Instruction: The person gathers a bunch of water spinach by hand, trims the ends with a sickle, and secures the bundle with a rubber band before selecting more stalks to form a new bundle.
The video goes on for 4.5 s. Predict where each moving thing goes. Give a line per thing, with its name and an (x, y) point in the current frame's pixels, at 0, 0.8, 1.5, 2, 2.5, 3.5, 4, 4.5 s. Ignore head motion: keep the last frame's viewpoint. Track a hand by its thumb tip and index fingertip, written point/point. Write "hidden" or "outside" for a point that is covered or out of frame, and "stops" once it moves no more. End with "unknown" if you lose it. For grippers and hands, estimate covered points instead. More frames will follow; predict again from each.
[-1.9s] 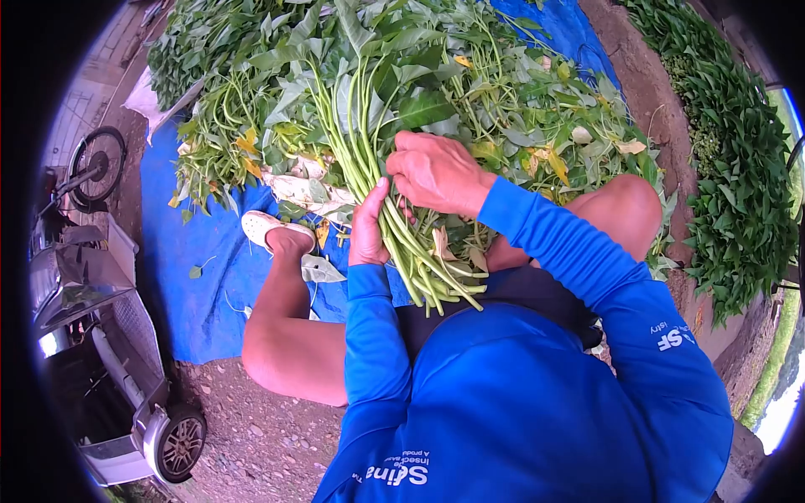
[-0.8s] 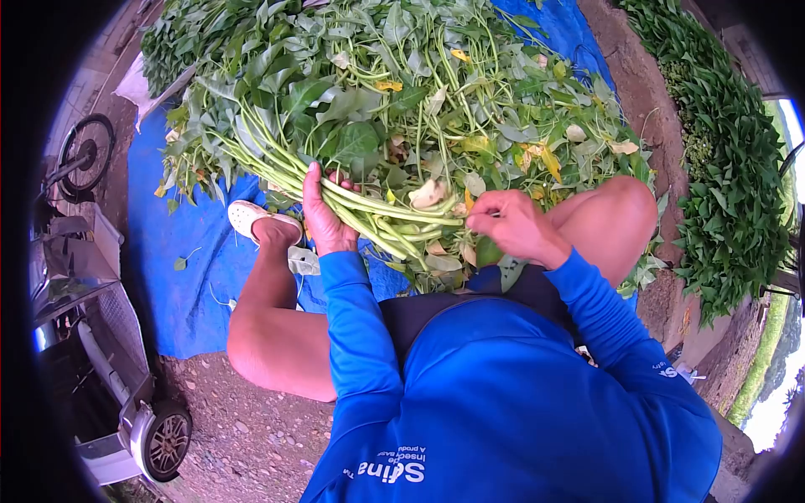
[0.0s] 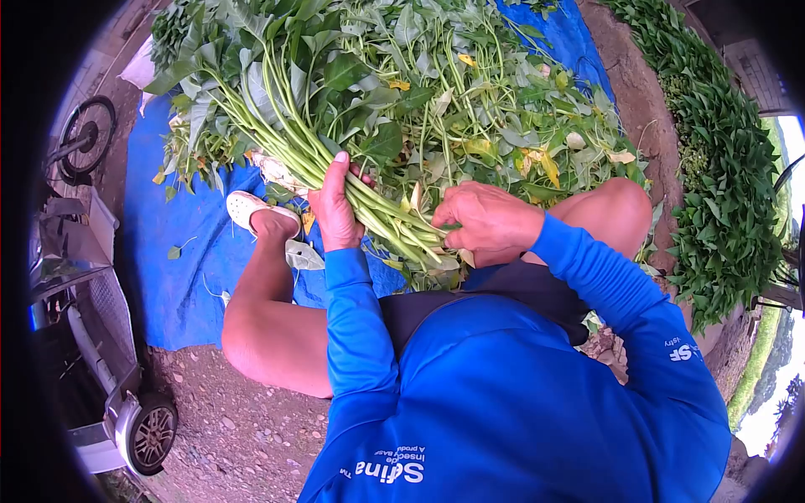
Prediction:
bunch of water spinach: (302, 145) (290, 147) (274, 156) (294, 134) (312, 135) (346, 145) stops
long water spinach stalk: hidden hidden hidden (429, 105) (461, 7) hidden hidden hidden
left hand: (340, 154)/(346, 159) (332, 162)/(337, 164) (305, 155)/(312, 163) (328, 150)/(333, 161) (345, 150)/(349, 157) (382, 165)/(387, 169) (380, 166)/(385, 169) (382, 164)/(384, 163)
right hand: (447, 240)/(441, 222) (442, 202)/(436, 214) (510, 168)/(511, 165) (419, 147)/(426, 141) (534, 101)/(522, 90) (408, 163)/(402, 150) (404, 174)/(397, 169) (409, 190)/(410, 186)

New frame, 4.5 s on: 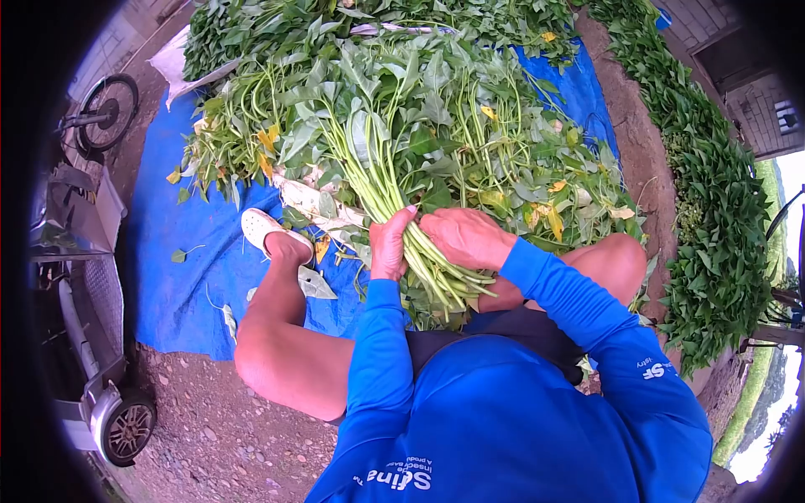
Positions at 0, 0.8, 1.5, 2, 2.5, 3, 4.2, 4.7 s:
bunch of water spinach: (375, 182) (331, 175) (337, 170) (355, 172) (372, 185) (375, 193) (351, 181) (363, 174)
slender water spinach stalk: hidden (467, 126) (516, 105) (545, 80) (382, 148) hidden hidden hidden
curved water spinach stalk: hidden hidden (467, 122) (467, 122) (467, 122) (467, 122) (444, 130) (511, 85)
left hand: (410, 208)/(411, 207) (365, 194)/(369, 201) (371, 193)/(375, 198) (385, 198)/(390, 203) (409, 209)/(415, 209) (409, 211)/(403, 207) (385, 207)/(382, 207) (394, 199)/(392, 200)
right hand: (435, 236)/(435, 232) (455, 167)/(464, 163) (518, 127)/(514, 129) (562, 106)/(554, 110) (430, 197)/(429, 195) (430, 236)/(432, 230) (447, 160)/(450, 160) (525, 106)/(515, 108)

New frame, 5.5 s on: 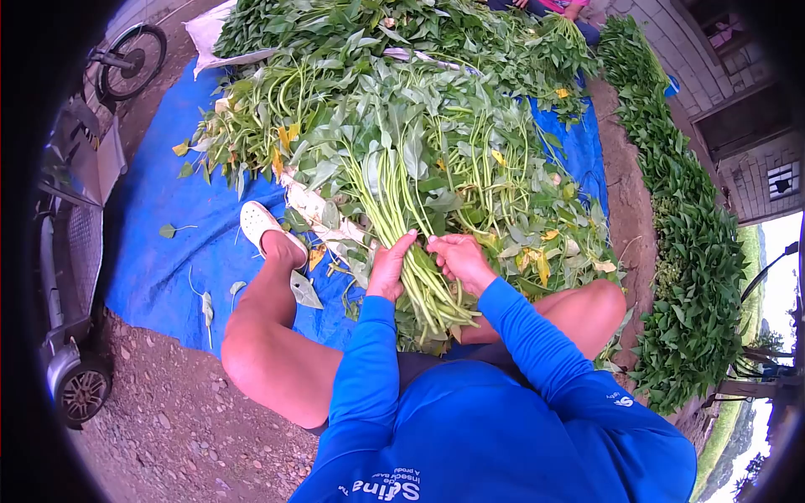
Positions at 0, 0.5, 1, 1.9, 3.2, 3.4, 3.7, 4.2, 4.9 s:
bunch of water spinach: (390, 207) (400, 207) (373, 198) (374, 197) (383, 179) (380, 181) (385, 182) (386, 193) (387, 204)
thick curved water spinach stalk: hidden hidden hidden hidden (491, 169) (491, 171) (550, 140) (566, 107) (550, 109)
left hand: (414, 234)/(414, 235) (428, 242)/(421, 238) (404, 220)/(402, 220) (404, 222)/(401, 224) (406, 212)/(401, 214) (404, 214)/(398, 214) (408, 214)/(405, 216) (412, 225)/(411, 229) (410, 230)/(410, 231)
right hand: (428, 243)/(427, 255) (426, 178)/(424, 180) (433, 267)/(439, 261) (448, 290)/(447, 282) (491, 197)/(494, 198) (494, 192)/(496, 193) (562, 154)/(560, 154) (590, 155)/(580, 151) (589, 160)/(586, 155)

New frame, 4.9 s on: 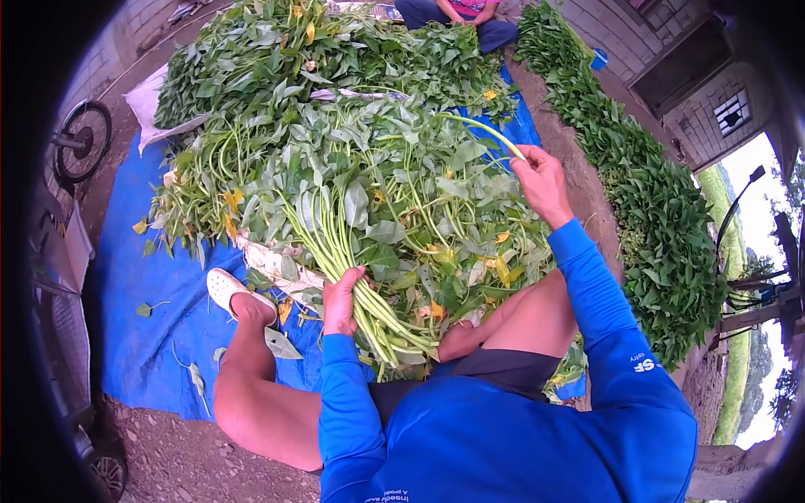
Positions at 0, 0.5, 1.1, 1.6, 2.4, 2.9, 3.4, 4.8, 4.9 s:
bunch of water spinach: (333, 249) (339, 260) (334, 251) (304, 243) (307, 243) (297, 235) (318, 242) (320, 264) (320, 263)
thick curved water spinach stalk: (465, 121) (354, 245) (351, 260) (329, 260) (330, 251) hidden hidden hidden hidden
leafy water spinach stalk: hidden hidden hidden hidden hidden hidden (387, 189) (338, 246) (333, 255)
left hand: (359, 269)/(360, 270) (363, 274)/(366, 277) (365, 275)/(355, 269) (334, 255)/(331, 252) (336, 251)/(340, 253) (330, 249)/(332, 252) (345, 265)/(346, 268) (350, 276)/(357, 275) (353, 275)/(351, 278)
right hand: (513, 159)/(511, 155) (402, 291)/(408, 293) (406, 319)/(417, 319) (435, 303)/(446, 305) (411, 276)/(405, 271) (445, 321)/(449, 320) (392, 211)/(395, 211) (373, 285)/(368, 284) (370, 290)/(365, 292)

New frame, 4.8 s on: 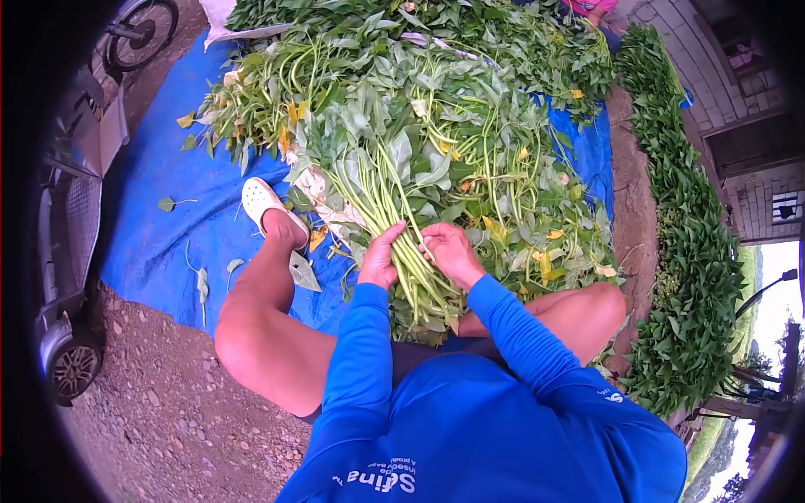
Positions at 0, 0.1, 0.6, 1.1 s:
bunch of water spinach: (375, 201) (376, 200) (367, 192) (327, 171)
left hand: (403, 223)/(409, 224) (408, 222)/(402, 225) (397, 244)/(387, 233) (367, 206)/(353, 202)
right hand: (424, 239)/(419, 236) (420, 243)/(413, 244) (378, 164)/(380, 164) (408, 117)/(438, 115)

